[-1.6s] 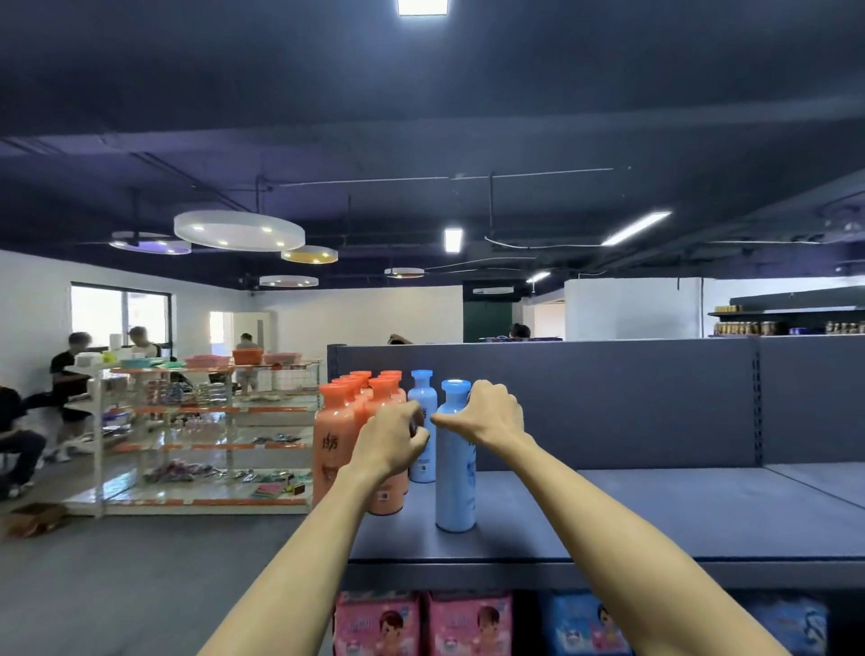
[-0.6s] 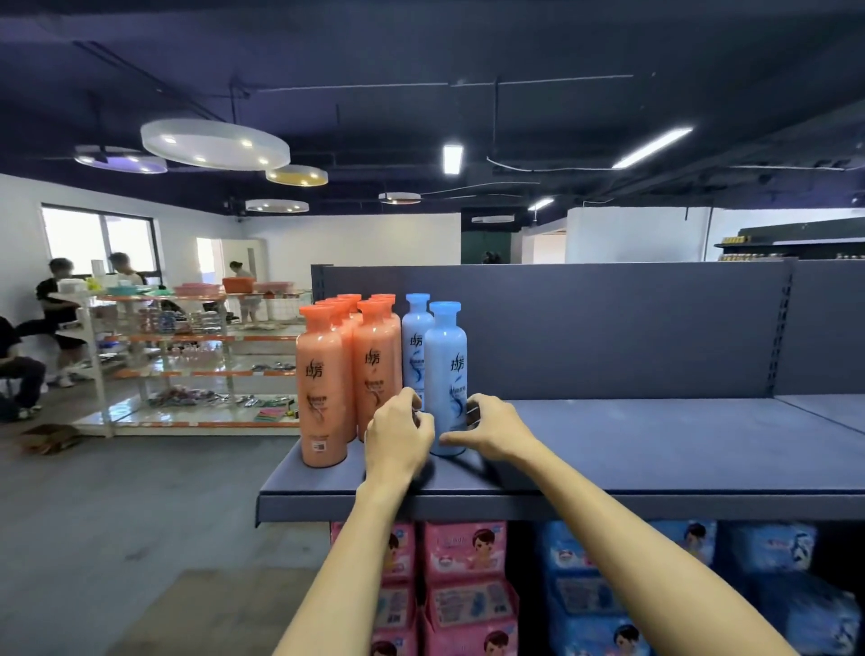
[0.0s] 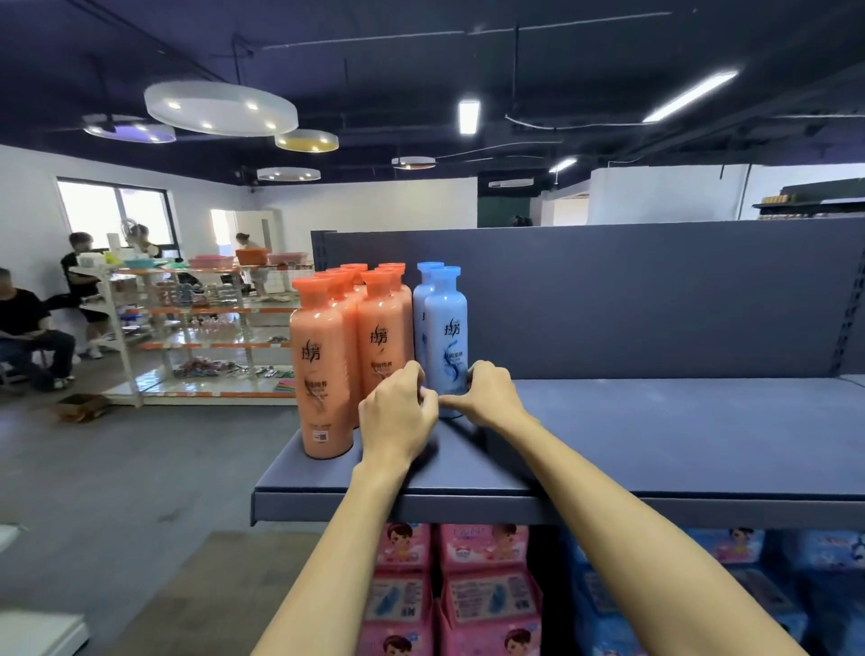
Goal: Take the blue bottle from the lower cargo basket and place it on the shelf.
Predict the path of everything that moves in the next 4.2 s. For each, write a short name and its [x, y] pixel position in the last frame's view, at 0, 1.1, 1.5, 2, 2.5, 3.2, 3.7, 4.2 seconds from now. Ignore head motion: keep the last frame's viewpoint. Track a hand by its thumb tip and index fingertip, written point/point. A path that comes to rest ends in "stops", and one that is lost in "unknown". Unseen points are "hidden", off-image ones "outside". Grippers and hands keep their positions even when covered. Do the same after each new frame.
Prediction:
left hand: [423, 390]/[418, 388] [420, 384]/[419, 384] [422, 387]/[419, 388] [472, 413]/[451, 400] [579, 501]/[555, 485] outside outside outside
right hand: [435, 402]/[468, 391] [420, 387]/[460, 380] [435, 411]/[473, 392] [498, 412]/[529, 384] [603, 493]/[607, 449] outside outside outside

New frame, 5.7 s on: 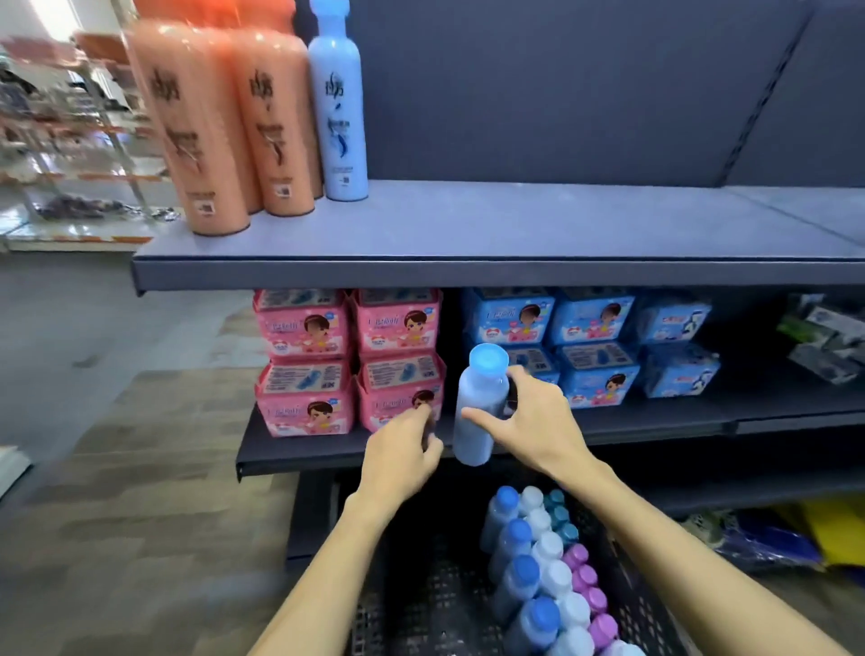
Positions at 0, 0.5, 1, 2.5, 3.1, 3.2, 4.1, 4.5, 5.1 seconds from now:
blue shampoo bottle: [480, 404] [468, 297] [419, 143] [383, 134] [343, 121] [340, 122] [340, 120] [339, 120] [333, 115]
left hand: [431, 436]/[427, 427] [412, 353]/[407, 345] [360, 182]/[360, 168] [319, 181]/[314, 185] [304, 178]/[298, 182] [306, 179]/[300, 183] [309, 178]/[301, 185] [307, 179]/[299, 186] [309, 186]/[299, 192]
right hand: [464, 409]/[498, 389] [449, 283]/[498, 274] [384, 82]/[456, 100] [370, 208]/[408, 185] [329, 190]/[372, 177] [327, 190]/[369, 176] [326, 187]/[370, 174] [330, 189]/[364, 178] [338, 201]/[373, 194]

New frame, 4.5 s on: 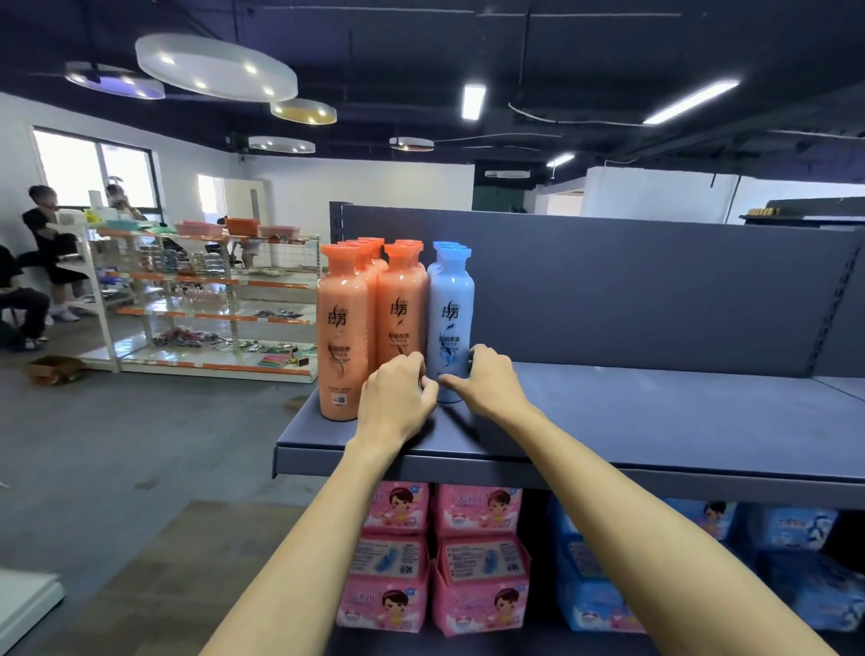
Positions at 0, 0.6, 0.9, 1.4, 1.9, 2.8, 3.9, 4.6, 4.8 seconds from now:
blue shampoo bottle: hidden hidden hidden outside outside outside outside [588, 621] [578, 587]
left hand: [425, 375]/[416, 379] [426, 381]/[417, 386] [438, 382]/[428, 383] outside outside outside outside [497, 592]/[494, 593] [490, 553]/[485, 555]
right hand: [439, 379]/[467, 369] [445, 390]/[477, 386] [464, 385]/[494, 369] [577, 651]/[582, 602] outside outside outside [543, 563]/[571, 546] [532, 519]/[562, 506]

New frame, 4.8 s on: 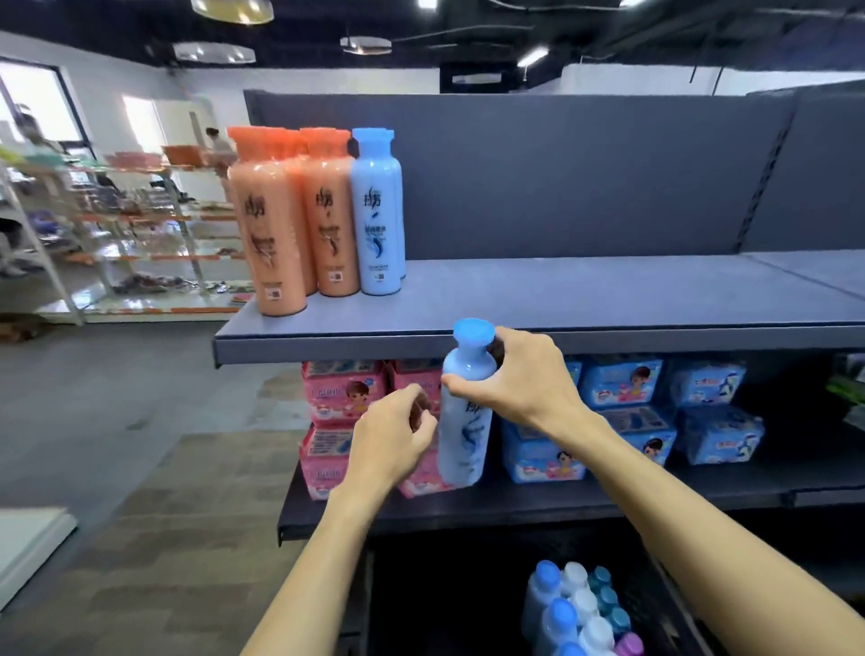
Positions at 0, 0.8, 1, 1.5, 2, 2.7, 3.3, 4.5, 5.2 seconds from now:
blue shampoo bottle: [466, 404] [429, 243] [409, 226] [383, 230] [385, 232] [374, 224] [373, 222] [376, 215] [376, 215]
left hand: [425, 415]/[420, 417] [376, 277]/[375, 270] [368, 254]/[367, 248] [352, 259]/[350, 257] [350, 282]/[345, 280] [344, 279]/[339, 275] [346, 270]/[339, 266] [497, 393]/[493, 391] [537, 642]/[535, 637]
right hand: [452, 376]/[482, 366] [400, 184]/[468, 188] [379, 173]/[453, 166] [352, 172]/[420, 183] [384, 299]/[408, 280] [369, 301]/[397, 283] [374, 293]/[398, 275] [509, 403]/[518, 363] outside

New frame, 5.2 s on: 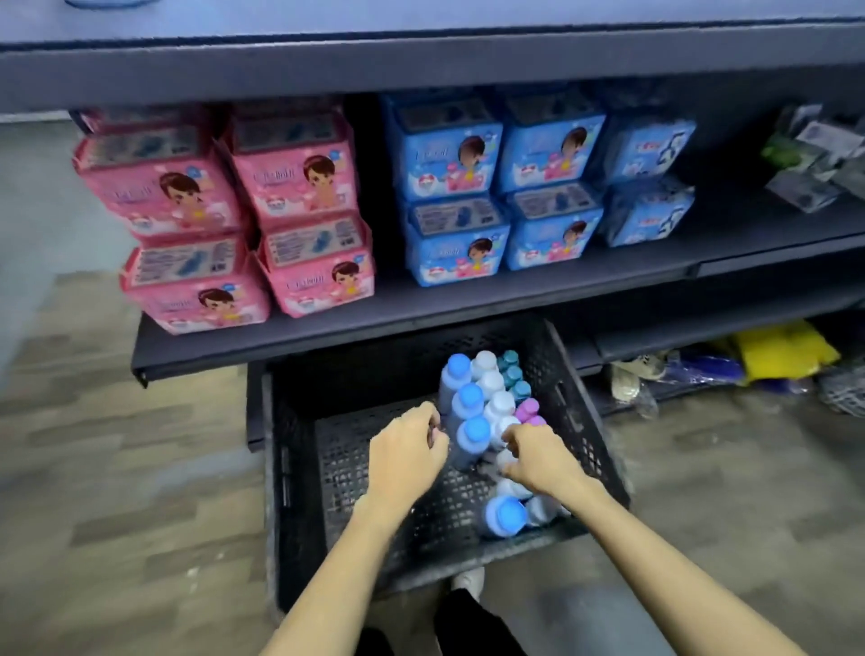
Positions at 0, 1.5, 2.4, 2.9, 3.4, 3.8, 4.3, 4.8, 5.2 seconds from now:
blue shampoo bottle: [469, 442] [466, 412] [362, 245] outside hidden outside outside outside outside
left hand: [437, 432]/[435, 428] [418, 420]/[415, 418] [328, 251]/[320, 253] [243, 106]/[241, 101] outside outside outside outside outside
right hand: [499, 467]/[510, 452] [459, 417]/[483, 395] [354, 214]/[425, 184] outside unknown

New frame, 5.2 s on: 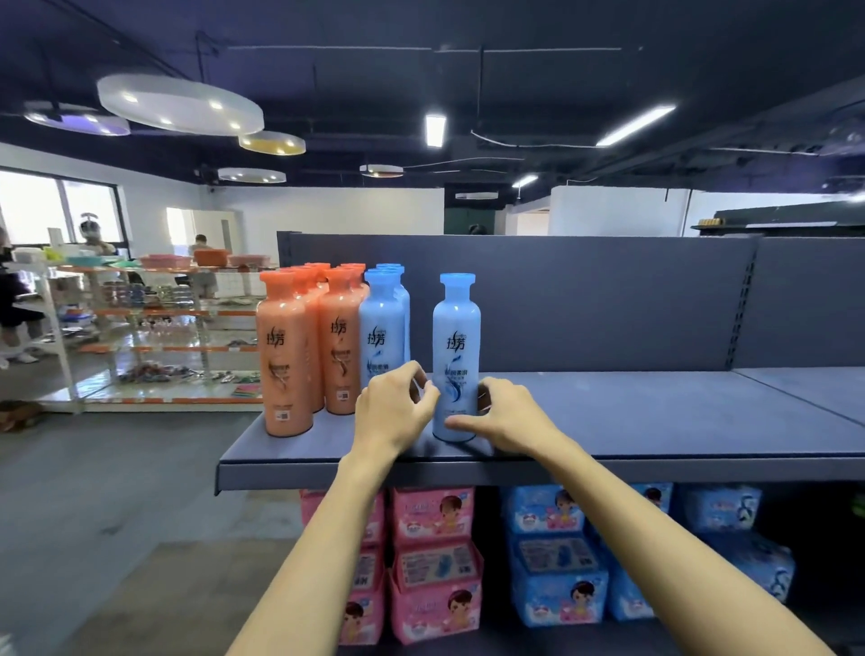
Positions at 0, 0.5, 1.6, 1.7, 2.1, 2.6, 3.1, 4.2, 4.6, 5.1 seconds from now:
blue shampoo bottle: [456, 358] [440, 340] [426, 324] [426, 323] [424, 321] [425, 323] [425, 323] hidden hidden hidden
left hand: [430, 383]/[423, 393] [416, 398]/[406, 413] [420, 401]/[413, 409] [420, 401]/[413, 409] [419, 401]/[413, 409] [418, 401]/[411, 411] [448, 433]/[445, 437] outside outside outside
right hand: [445, 421]/[469, 407] [429, 395]/[456, 386] [419, 373]/[439, 368] [419, 372]/[438, 368] [419, 369]/[436, 368] [426, 374]/[449, 372] [464, 420]/[474, 393] outside outside outside

